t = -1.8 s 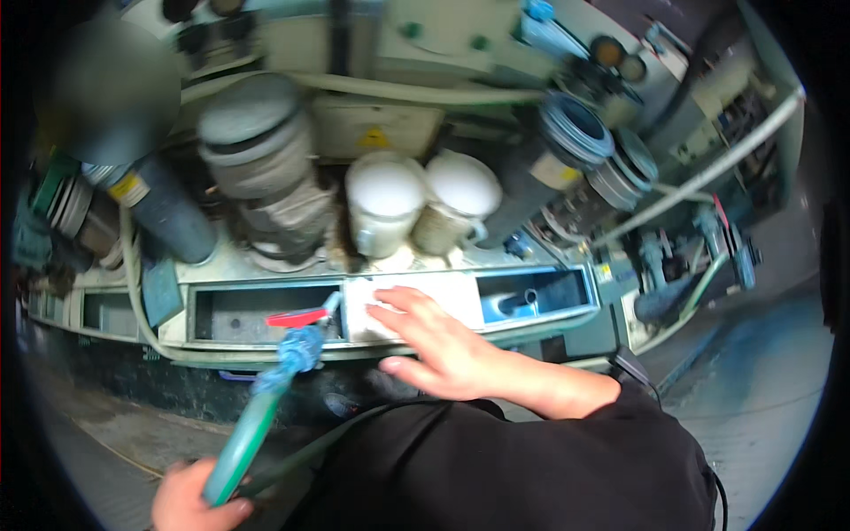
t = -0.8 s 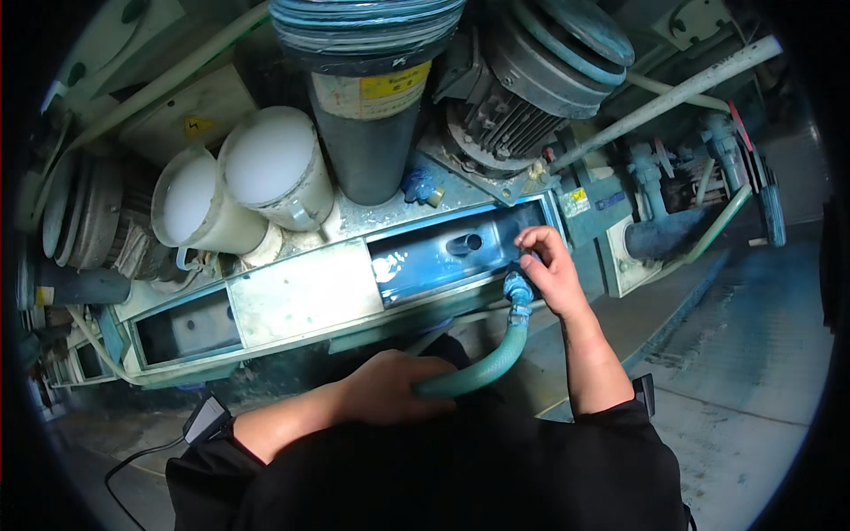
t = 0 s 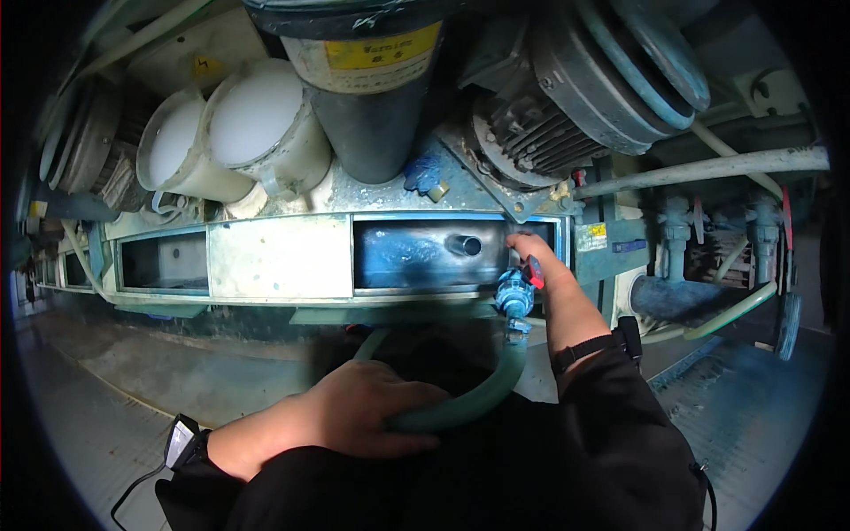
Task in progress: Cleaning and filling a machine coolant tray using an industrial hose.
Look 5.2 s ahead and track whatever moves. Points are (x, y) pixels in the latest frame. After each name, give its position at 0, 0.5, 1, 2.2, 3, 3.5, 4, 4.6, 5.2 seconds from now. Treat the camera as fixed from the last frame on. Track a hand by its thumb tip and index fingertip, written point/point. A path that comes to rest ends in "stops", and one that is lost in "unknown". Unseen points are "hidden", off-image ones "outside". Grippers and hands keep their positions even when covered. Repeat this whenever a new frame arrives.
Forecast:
green hose with blue valve and red lever: (502, 380) (525, 386) (564, 420) (573, 414) (592, 378) (612, 332) (566, 326) (329, 433) (324, 424)
left hand: (429, 444)/(443, 401) (430, 454)/(444, 401) (425, 512)/(449, 450) (446, 510)/(459, 456) (562, 514)/(598, 424) (619, 440)/(622, 358) (586, 424)/(574, 360) (283, 489)/(261, 453) (272, 454)/(264, 442)
right hand: (506, 242)/(505, 240) (510, 252)/(516, 260) (491, 255)/(495, 264) (502, 253)/(509, 261) (455, 264)/(460, 272) (450, 302)/(414, 283) (419, 310)/(383, 276) (352, 222)/(348, 217) (375, 223)/(378, 216)

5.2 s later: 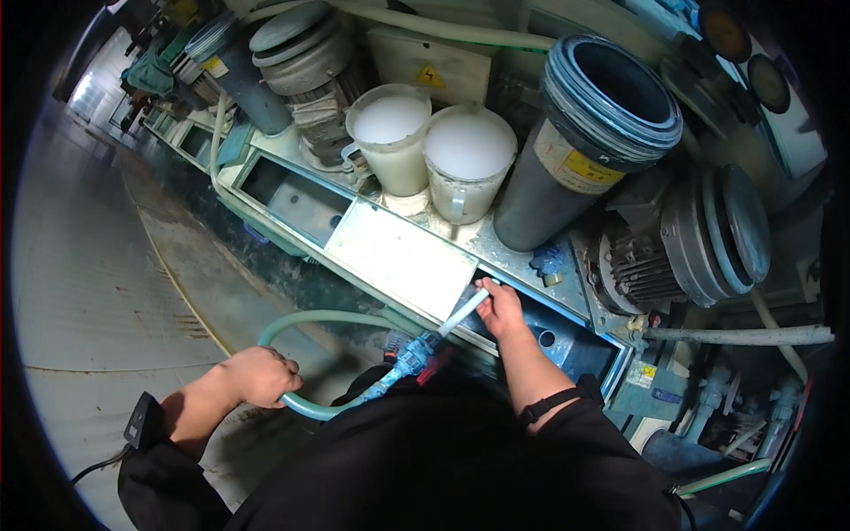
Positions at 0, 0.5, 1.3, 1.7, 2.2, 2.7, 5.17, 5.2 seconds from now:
green hose with blue valve and red lever: (348, 406) (378, 396) (442, 412) (443, 417) (433, 409) (372, 400) (529, 398) (530, 398)
left hand: (286, 399)/(286, 386) (321, 383)/(332, 371) (385, 397)/(405, 387) (380, 401)/(403, 391) (371, 397)/(394, 386) (306, 391)/(333, 371) (461, 450)/(473, 423) (461, 451)/(473, 424)
right hand: (484, 279)/(488, 275) (540, 303)/(543, 301) (588, 331)/(594, 333) (589, 336)/(597, 333) (577, 326)/(584, 326) (502, 286)/(503, 286) (470, 264)/(467, 268) (470, 265)/(467, 268)

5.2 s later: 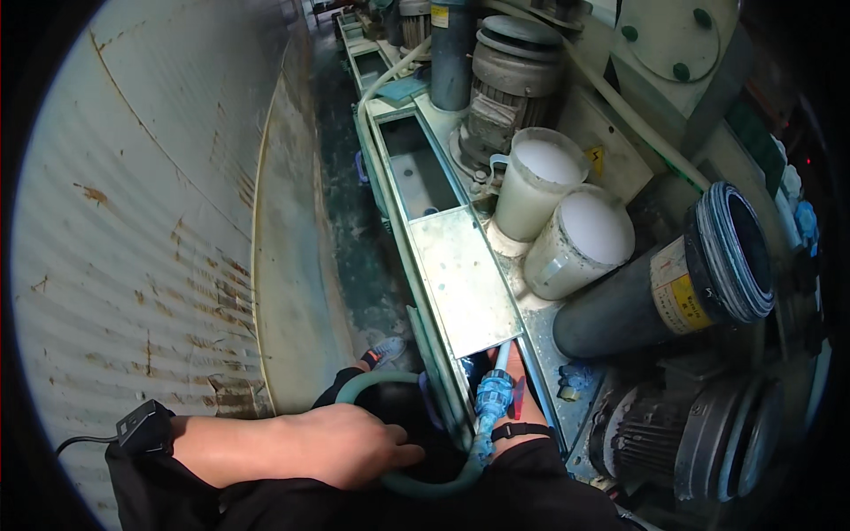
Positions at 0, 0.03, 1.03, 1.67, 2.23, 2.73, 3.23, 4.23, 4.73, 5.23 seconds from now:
green hose with blue valve and red lever: (465, 478) (465, 478) (385, 432) (342, 342) (384, 434) (425, 487) (396, 483) (406, 372) (409, 388) (418, 390)
left hand: (382, 469)/(413, 456) (382, 470)/(412, 457) (311, 380)/(355, 378) (308, 285)/(340, 300) (363, 375)/(396, 389) (387, 442)/(430, 447) (308, 424)/(400, 428) (351, 350)/(400, 352) (361, 383)/(410, 375) (364, 392)/(411, 380)
right hand: (504, 336)/(499, 337) (503, 336)/(499, 337) (506, 363)/(501, 356) (518, 378)/(517, 374) (542, 464)/(553, 468) (524, 485)/(533, 482) (503, 420)/(504, 416) (493, 391)/(504, 373) (493, 378)/(496, 409) (521, 411)/(506, 414)

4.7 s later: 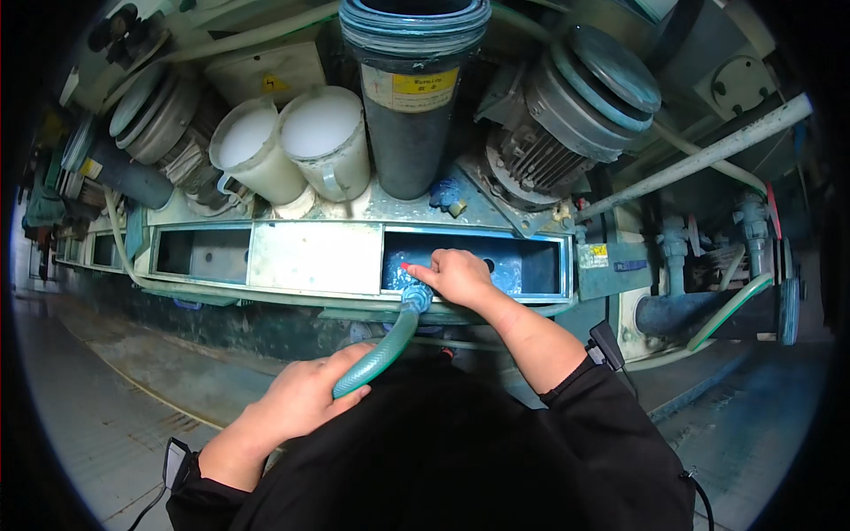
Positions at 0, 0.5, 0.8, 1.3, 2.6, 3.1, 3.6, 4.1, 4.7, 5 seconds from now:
green hose with blue valve and red lever: (386, 350) (392, 343) (391, 329) (399, 325) (425, 328) (436, 325) (441, 331) (453, 321) (444, 315) (482, 339)
left hand: (364, 393)/(370, 350) (373, 393)/(375, 350) (373, 384)/(371, 340) (381, 371)/(379, 333) (317, 433)/(322, 416) (316, 438)/(308, 432) (317, 415)/(307, 421) (333, 395)/(320, 396) (412, 356)/(417, 327) (410, 385)/(420, 351)
right hand: (410, 272)/(441, 278) (453, 258)/(451, 269) (486, 266)/(479, 263) (502, 281)/(501, 272) (444, 324)/(439, 311) (456, 321)/(452, 309) (459, 324)/(457, 315) (472, 319)/(470, 308) (469, 307)/(459, 286) (512, 253)/(506, 248)

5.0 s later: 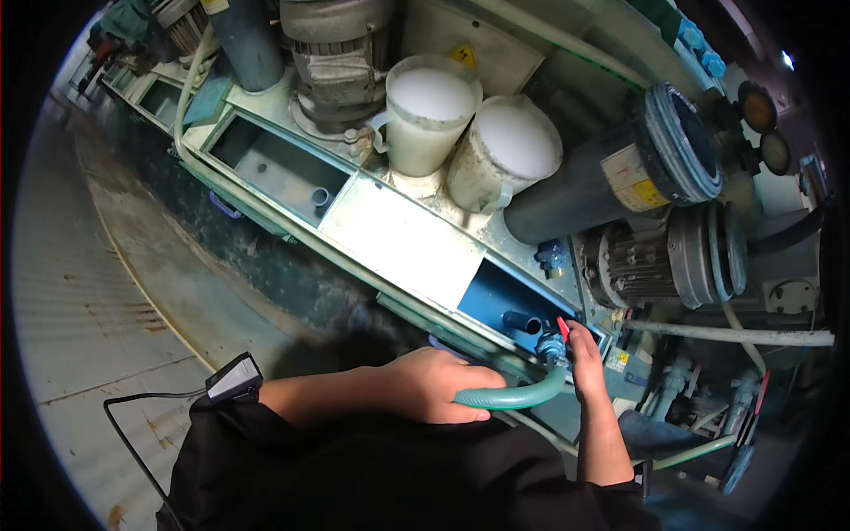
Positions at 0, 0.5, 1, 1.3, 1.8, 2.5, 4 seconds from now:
green hose with blue valve and red lever: (534, 393) (482, 397) (444, 367) (472, 354) (508, 370) (512, 367) (518, 361)
left hand: (477, 415)/(498, 388) (410, 408)/(436, 387) (378, 387)/(396, 364) (428, 381)/(433, 354) (482, 410)/(481, 380) (495, 403)/(493, 382) (491, 404)/(484, 374)
right hand: (577, 329)/(569, 321) (538, 339)/(542, 326) (516, 332)/(521, 319) (536, 334)/(539, 325) (556, 341)/(555, 333) (556, 338)/(556, 329) (461, 444)/(460, 443)

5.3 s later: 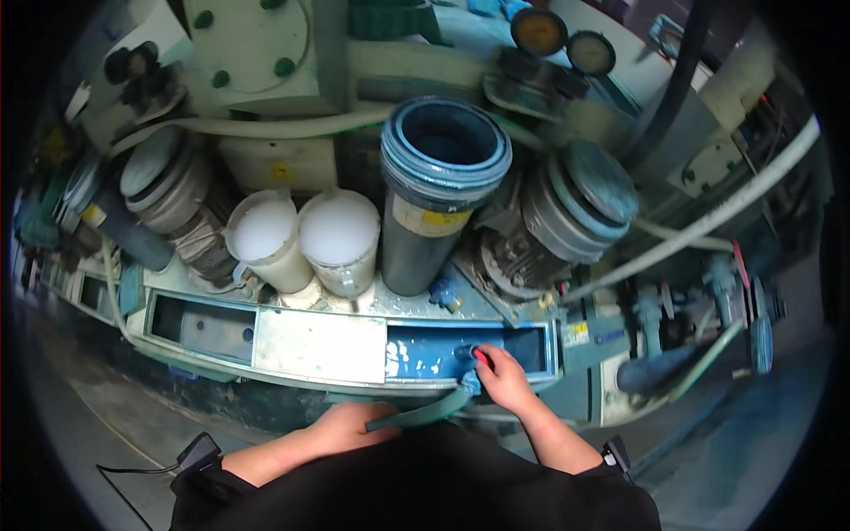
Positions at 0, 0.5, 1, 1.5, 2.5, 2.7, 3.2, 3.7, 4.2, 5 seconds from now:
green hose with blue valve and red lever: (444, 408) (465, 400) (460, 415) (466, 418) (483, 425) (481, 426) (474, 433) (461, 440) (492, 427) (533, 435)
left hand: (393, 431)/(395, 415) (427, 430)/(424, 417) (417, 440)/(414, 425) (421, 446)/(422, 433) (440, 463)/(437, 453) (440, 463)/(436, 453) (412, 468)/(428, 458) (413, 468)/(414, 464) (452, 466)/(450, 456) (469, 479)/(473, 459)
right hand: (480, 365)/(483, 348) (495, 351)/(493, 346) (493, 358)/(492, 353) (499, 360)/(498, 353) (508, 360)/(504, 351) (508, 361)/(505, 352) (506, 366)/(504, 355) (498, 376)/(498, 364) (507, 355)/(512, 354) (539, 343)/(535, 350)

